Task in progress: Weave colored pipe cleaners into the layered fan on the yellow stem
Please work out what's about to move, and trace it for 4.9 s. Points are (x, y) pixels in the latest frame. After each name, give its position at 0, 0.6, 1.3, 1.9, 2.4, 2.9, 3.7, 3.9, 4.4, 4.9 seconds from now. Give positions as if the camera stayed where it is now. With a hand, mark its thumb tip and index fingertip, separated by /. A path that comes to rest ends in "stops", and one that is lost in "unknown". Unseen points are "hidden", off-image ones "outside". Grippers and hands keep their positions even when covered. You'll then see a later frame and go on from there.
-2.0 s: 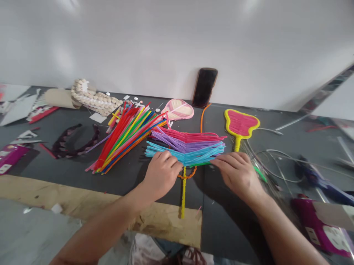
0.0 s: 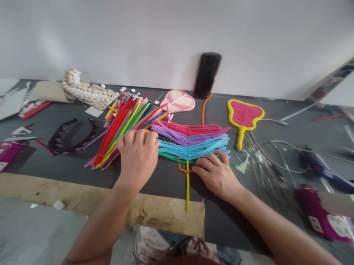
left hand: (156, 143)/(156, 143) (182, 161)/(179, 164) (184, 160)/(179, 163) (180, 160)/(179, 163) (180, 159)/(179, 163) (180, 159)/(178, 163) (180, 159)/(178, 162) (180, 159)/(178, 162) (180, 158)/(180, 160) (181, 158)/(181, 158)
right hand: (198, 167)/(193, 169) (197, 168)/(193, 170) (199, 167)/(194, 167) (219, 163)/(215, 160) (205, 167)/(201, 161) (204, 166)/(198, 163) (201, 164)/(197, 163) stops

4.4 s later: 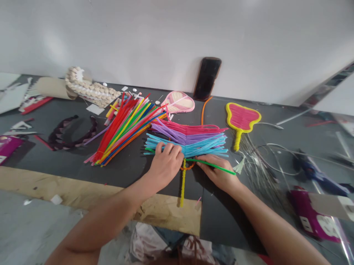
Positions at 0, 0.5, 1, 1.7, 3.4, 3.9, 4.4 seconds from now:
layered pipe cleaner fan with yellow stem: (185, 144) (185, 144) (185, 144) (185, 144) (205, 159) (202, 167) (201, 169)
green pipe cleaner: (191, 160) (192, 160) (260, 154) (140, 117) hidden hidden hidden
left hand: (179, 157)/(178, 159) (179, 157)/(179, 158) (178, 153)/(185, 152) (123, 139)/(127, 127) (206, 190)/(188, 190) (190, 163)/(190, 166) unknown
right hand: (199, 162)/(194, 161) (200, 161)/(195, 161) (267, 148)/(262, 154) (202, 173)/(195, 172) (257, 151)/(232, 150) (247, 167)/(231, 160) (262, 176)/(226, 159)

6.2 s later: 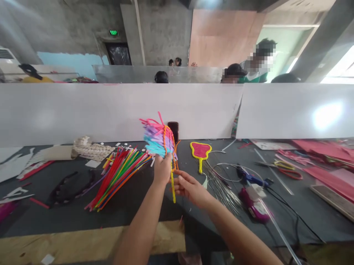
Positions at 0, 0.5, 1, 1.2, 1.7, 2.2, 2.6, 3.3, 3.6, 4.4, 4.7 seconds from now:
layered pipe cleaner fan with yellow stem: (163, 142) (184, 149) (200, 146) (211, 139) (266, 119) (301, 102) (313, 98) (216, 142) (196, 151) (192, 156) (210, 144)
left hand: (171, 152)/(171, 148) (183, 162)/(188, 144) (202, 167)/(195, 145) (185, 175)/(181, 156) (163, 200)/(167, 188) (164, 202)/(169, 192) (164, 202)/(170, 193) (202, 161)/(203, 159) (196, 160)/(195, 168) (195, 162)/(189, 160) (209, 154)/(208, 156)
right hand: (178, 175)/(173, 173) (175, 187)/(180, 172) (187, 177)/(187, 168) (197, 168)/(197, 160) (229, 144)/(232, 137) (261, 125)/(271, 120) (272, 121)/(284, 116) (205, 173)/(203, 167) (196, 186)/(191, 178) (200, 167)/(199, 167) (214, 167)/(211, 167)

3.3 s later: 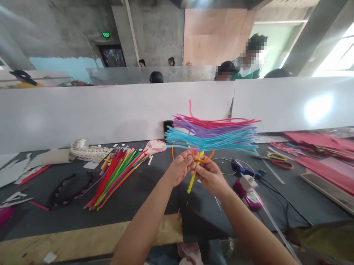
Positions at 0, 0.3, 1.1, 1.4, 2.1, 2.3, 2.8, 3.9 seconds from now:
layered pipe cleaner fan with yellow stem: (206, 136) (188, 146) (185, 151) (200, 139) (333, 99) (330, 97) (279, 122) (162, 139)
left hand: (192, 155)/(195, 154) (188, 154)/(188, 162) (188, 156)/(183, 156) (198, 147)/(199, 150) (175, 199)/(176, 189) (173, 206)/(174, 195) (172, 204)/(168, 186) (160, 152)/(162, 150)
right hand: (196, 166)/(195, 160) (188, 179)/(184, 172) (192, 161)/(192, 161) (204, 160)/(202, 160) (289, 120)/(285, 122) (285, 121)/(282, 121) (225, 141)/(228, 143) (193, 168)/(189, 165)

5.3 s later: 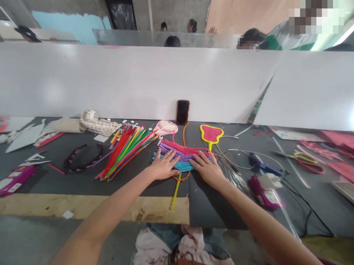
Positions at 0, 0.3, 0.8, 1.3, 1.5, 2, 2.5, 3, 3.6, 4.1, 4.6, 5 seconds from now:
left hand: (180, 171)/(180, 156) (182, 175)/(181, 159) (185, 162)/(183, 149) (185, 163)/(180, 149) (184, 162)/(180, 149) (178, 151)/(170, 145) (184, 154)/(182, 139) (184, 162)/(182, 150) (184, 159)/(176, 145) (181, 155)/(172, 145) (182, 156)/(172, 145) (178, 155)/(170, 146)
right hand: (201, 167)/(190, 161) (207, 162)/(194, 154) (186, 151)/(187, 144) (187, 155)/(189, 146) (187, 154)/(189, 146) (187, 154)/(189, 146) (187, 154)/(189, 146) (188, 155)/(189, 147) (188, 155)/(189, 147) (187, 154)/(189, 146) (192, 155)/(198, 147) (190, 153)/(195, 146)

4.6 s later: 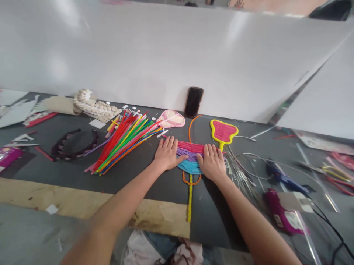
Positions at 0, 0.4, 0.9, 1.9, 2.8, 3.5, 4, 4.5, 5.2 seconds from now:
orange pipe cleaner: (190, 130) (190, 130) (190, 130) (190, 130) (190, 130) (238, 108) (197, 136) (186, 150) (204, 142)
left hand: (187, 155)/(176, 139) (183, 153)/(174, 141) (174, 157)/(165, 143) (194, 169)/(188, 150) (196, 169)/(189, 149) (196, 167)/(189, 149) (170, 140)/(173, 132) (186, 158)/(180, 145) (142, 144)/(143, 131)
right hand: (198, 154)/(206, 145) (197, 152)/(202, 144) (191, 159)/(198, 146) (194, 157)/(196, 147) (193, 133)/(196, 134) (232, 123)/(229, 128) (210, 158)/(208, 157) (201, 168)/(202, 169) (213, 163)/(212, 162)

